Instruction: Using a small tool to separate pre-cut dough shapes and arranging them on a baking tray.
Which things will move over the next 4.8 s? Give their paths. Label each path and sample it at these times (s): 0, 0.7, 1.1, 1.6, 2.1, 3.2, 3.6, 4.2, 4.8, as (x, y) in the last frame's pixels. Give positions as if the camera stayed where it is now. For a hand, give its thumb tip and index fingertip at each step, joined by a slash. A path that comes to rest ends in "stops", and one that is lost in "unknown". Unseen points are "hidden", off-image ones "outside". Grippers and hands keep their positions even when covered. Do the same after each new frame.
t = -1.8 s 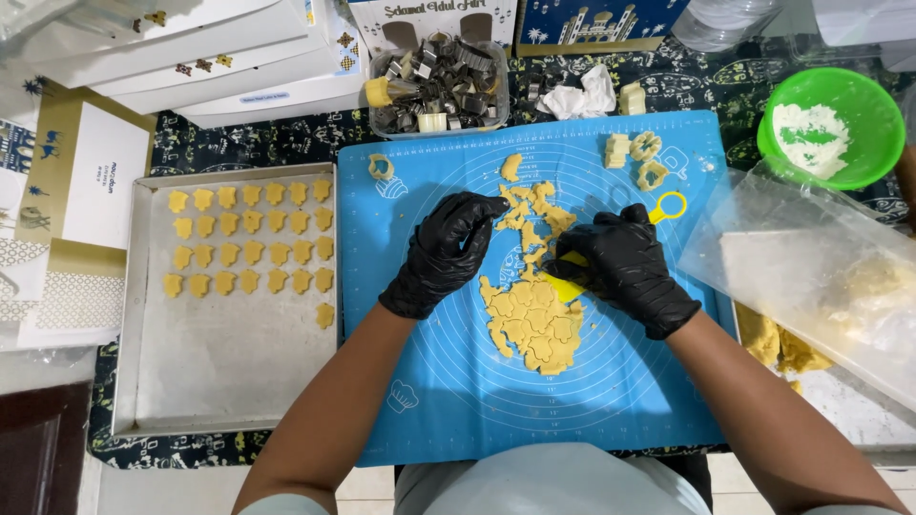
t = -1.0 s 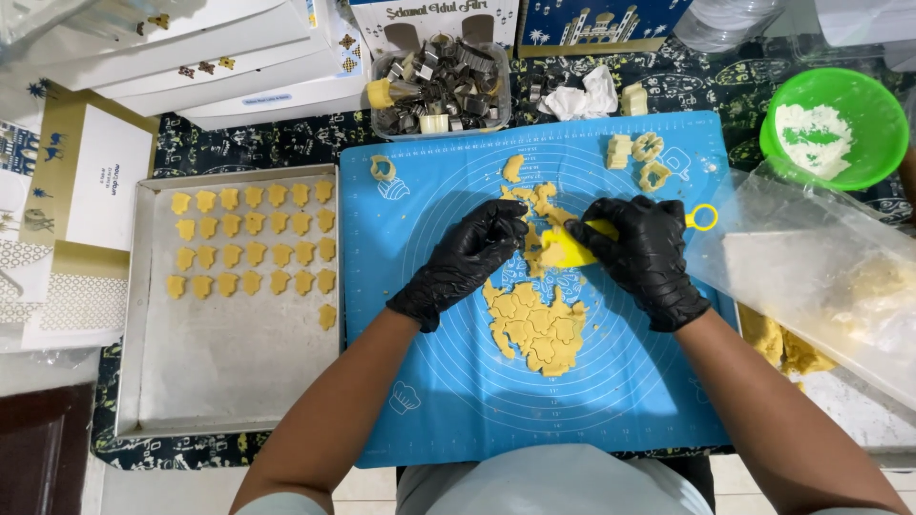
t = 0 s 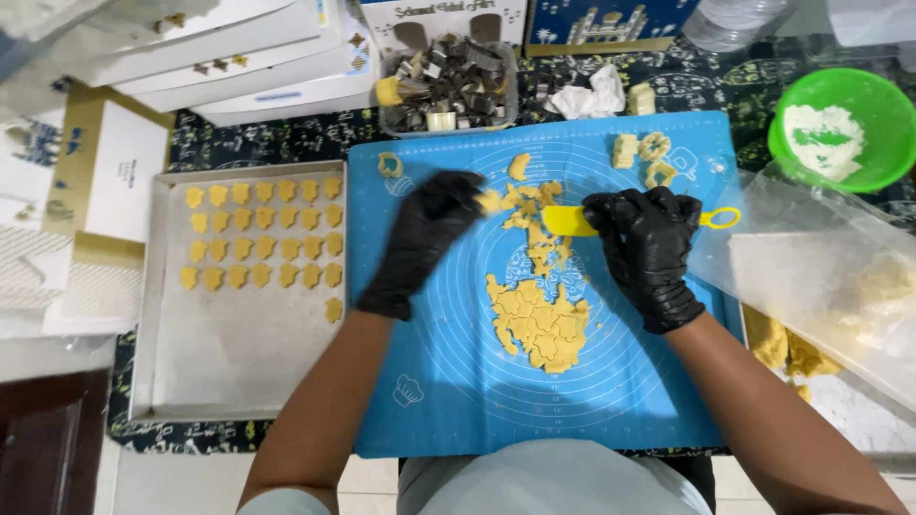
yellow plastic spatula: (638, 220) (631, 215) (632, 215) (633, 216) (619, 227) (595, 218) (575, 229) (606, 229) (622, 226)
flower-shaped dough cookie: (490, 203) (302, 298) (309, 301) stops
left hand: (487, 212)/(482, 172) (301, 307)/(285, 293) (295, 307)/(297, 306) (309, 305)/(298, 293) (401, 222)/(405, 197) (461, 177)/(467, 161) (466, 184)/(472, 163) (499, 222)/(507, 195) (508, 231)/(522, 212)
right hand: (586, 214)/(594, 205) (576, 197)/(598, 201) (583, 202)/(591, 203) (586, 204)/(597, 202) (565, 240)/(573, 235) (537, 242)/(552, 229) (524, 254)/(537, 242) (559, 228)/(564, 208) (568, 220)/(574, 213)

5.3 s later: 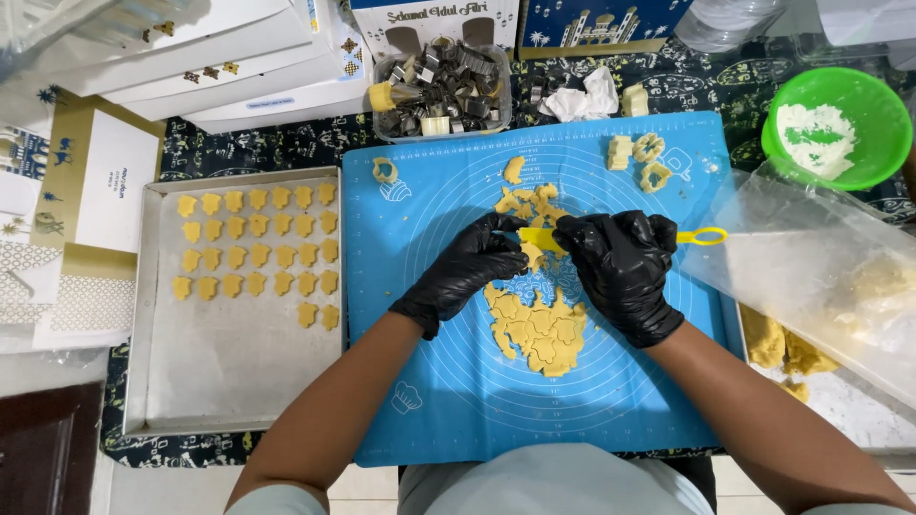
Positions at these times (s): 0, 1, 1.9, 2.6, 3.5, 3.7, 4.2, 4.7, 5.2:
yellow plastic spatula: (621, 237) (634, 228) (597, 241) (562, 239) (605, 252) (603, 254) (622, 242) (639, 234) (643, 232)
flower-shaped dough cookie: (531, 253) (288, 310) stops
flower-shaped dough cookie: hidden hidden hidden hidden (533, 262) (532, 269) (548, 249) (549, 239) (426, 234)
left hand: (525, 259)/(524, 225) (288, 312)/(279, 296) (453, 204)/(466, 187) (453, 201)/(458, 184) (510, 239)/(520, 207) (533, 244)/(529, 214) (522, 236)/(529, 216) (531, 239)/(530, 219) (402, 229)/(408, 206)
right hand: (573, 233)/(573, 224) (577, 213)/(590, 204) (538, 253)/(553, 243) (505, 272)/(518, 254) (559, 245)/(561, 230) (554, 249)/(560, 232) (578, 228)/(582, 218) (573, 224)/(595, 219) (597, 240)/(596, 232)

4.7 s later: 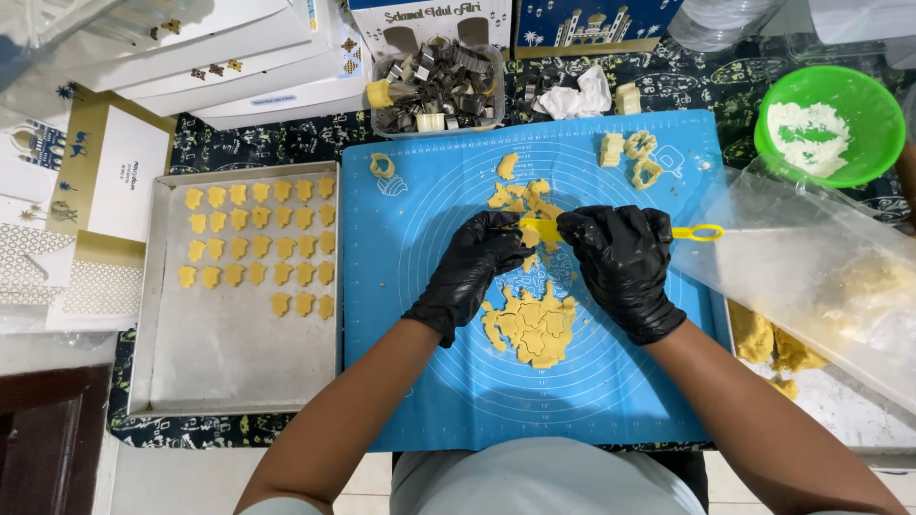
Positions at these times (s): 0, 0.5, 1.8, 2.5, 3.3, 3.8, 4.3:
yellow plastic spatula: (620, 232) (627, 231) (618, 234) (658, 238) (628, 263) (623, 270) (618, 272)
flower-shaped dough cookie: (530, 236) (412, 227) hidden (256, 307) stops
left hand: (517, 237)/(518, 218) (389, 225)/(397, 202) (244, 274)/(234, 259) (439, 193)/(441, 181) (428, 190)/(433, 167) (435, 192)/(441, 173) (463, 208)/(471, 196)
right hand: (554, 221)/(577, 217) (583, 239)/(582, 231) (566, 235)/(574, 211) (591, 258)/(609, 249) (569, 294)/(583, 277) (565, 299)/(572, 284) (565, 289)/(565, 276)

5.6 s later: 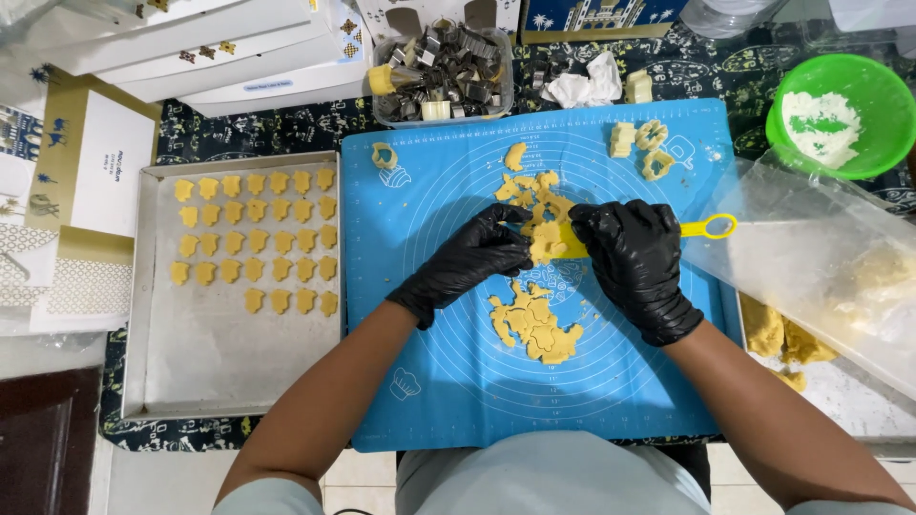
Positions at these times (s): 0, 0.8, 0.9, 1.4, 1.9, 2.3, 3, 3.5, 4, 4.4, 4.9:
yellow plastic spatula: (637, 233) (648, 225) (647, 224) (647, 225) (648, 223) (654, 223) (635, 239) (613, 249) (619, 241) (628, 234) (636, 235)
flower-shaped dough cookie: (544, 243) (327, 243) (251, 267) (228, 303) stops
flower-shaped dough cookie: hidden hidden hidden hidden hidden hidden hidden hidden (549, 273) (542, 244) (542, 240)
left hand: (527, 248)/(529, 215) (324, 255)/(309, 224) (262, 275)/(241, 249) (224, 306)/(214, 292) (213, 297)/(207, 288) (394, 212)/(398, 188) (490, 186)/(484, 174) (478, 185)/(486, 168) (515, 219)/(524, 197) (521, 229)/(533, 211) (533, 242)/(535, 213)
right hand: (583, 226)/(593, 203) (596, 218)/(594, 213) (597, 213)/(593, 212) (599, 213)/(602, 205) (598, 207)/(598, 200) (602, 210)/(598, 207) (560, 255)/(582, 242) (541, 271)/(554, 256) (564, 245)/(569, 232) (576, 228)/(582, 209) (576, 226)/(590, 213)

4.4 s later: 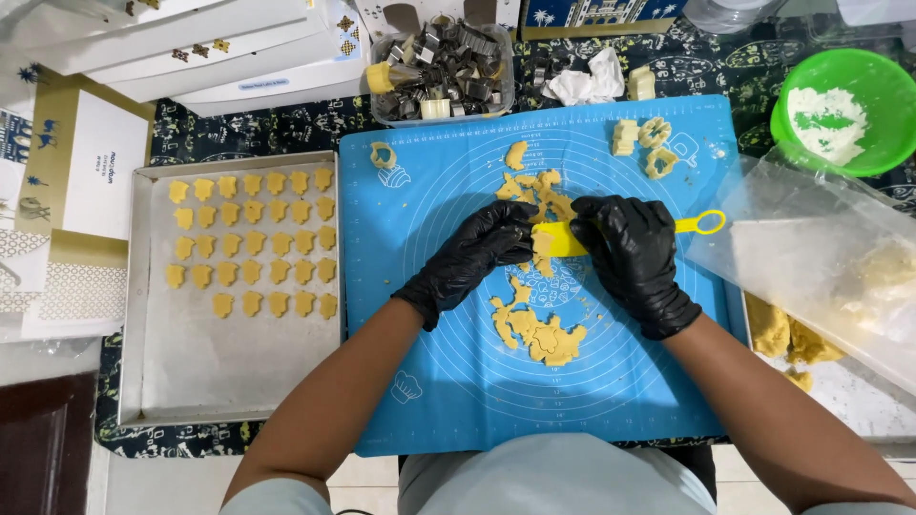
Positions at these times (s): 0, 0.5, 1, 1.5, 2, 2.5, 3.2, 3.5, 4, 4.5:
yellow plastic spatula: (627, 232) (636, 233) (634, 237) (639, 227) (632, 229) (630, 228) (628, 241) (608, 254) (585, 269) (604, 249)
flower-shaped dough cookie: (541, 243) (540, 239) (535, 240) (225, 190) (194, 309) stops
left hand: (519, 228)/(531, 210) (531, 241)/(533, 211) (533, 246)/(529, 210) (269, 216)/(237, 173) (199, 311)/(176, 301) (175, 286)/(163, 280) (485, 186)/(487, 178) (477, 173)/(474, 161) (481, 179)/(474, 165) (507, 210)/(515, 191)
right hand: (575, 226)/(581, 207) (574, 224)/(589, 211) (575, 224)/(590, 215) (593, 209)/(590, 201) (594, 206)/(588, 198) (590, 206)/(590, 201) (563, 257)/(588, 252) (543, 271)/(569, 270) (522, 287)/(540, 283) (559, 245)/(563, 235)

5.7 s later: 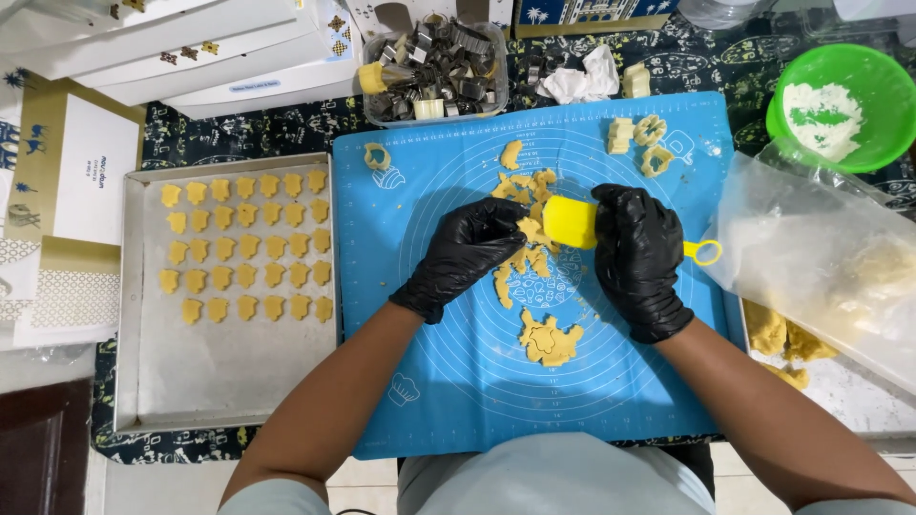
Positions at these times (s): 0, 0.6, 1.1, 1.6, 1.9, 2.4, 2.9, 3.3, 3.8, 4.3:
yellow plastic spatula: (630, 237) (601, 260) (603, 259) (611, 256) (610, 255) (613, 256) (610, 255) (610, 254) (617, 249) (633, 245)
flower-shaped dough cookie: (530, 227) (537, 237) (536, 240) (530, 228) (528, 224) (447, 167) (141, 301) (165, 305) (164, 310) (162, 317)
left hand: (520, 235)/(520, 203) (538, 246)/(541, 219) (543, 248)/(543, 222) (526, 238)/(526, 208) (522, 234)/(522, 206) (430, 191)/(414, 156) (151, 306)/(136, 304) (154, 311)/(155, 297) (161, 261)/(157, 238) (483, 188)/(481, 173)
right hand: (602, 203)/(597, 189) (549, 233)/(566, 225) (548, 248)/(557, 233) (565, 227)/(574, 215) (575, 219)/(582, 214) (580, 222)/(579, 203) (578, 219)/(576, 196) (583, 219)/(578, 195) (568, 221)/(575, 205) (564, 234)/(577, 229)

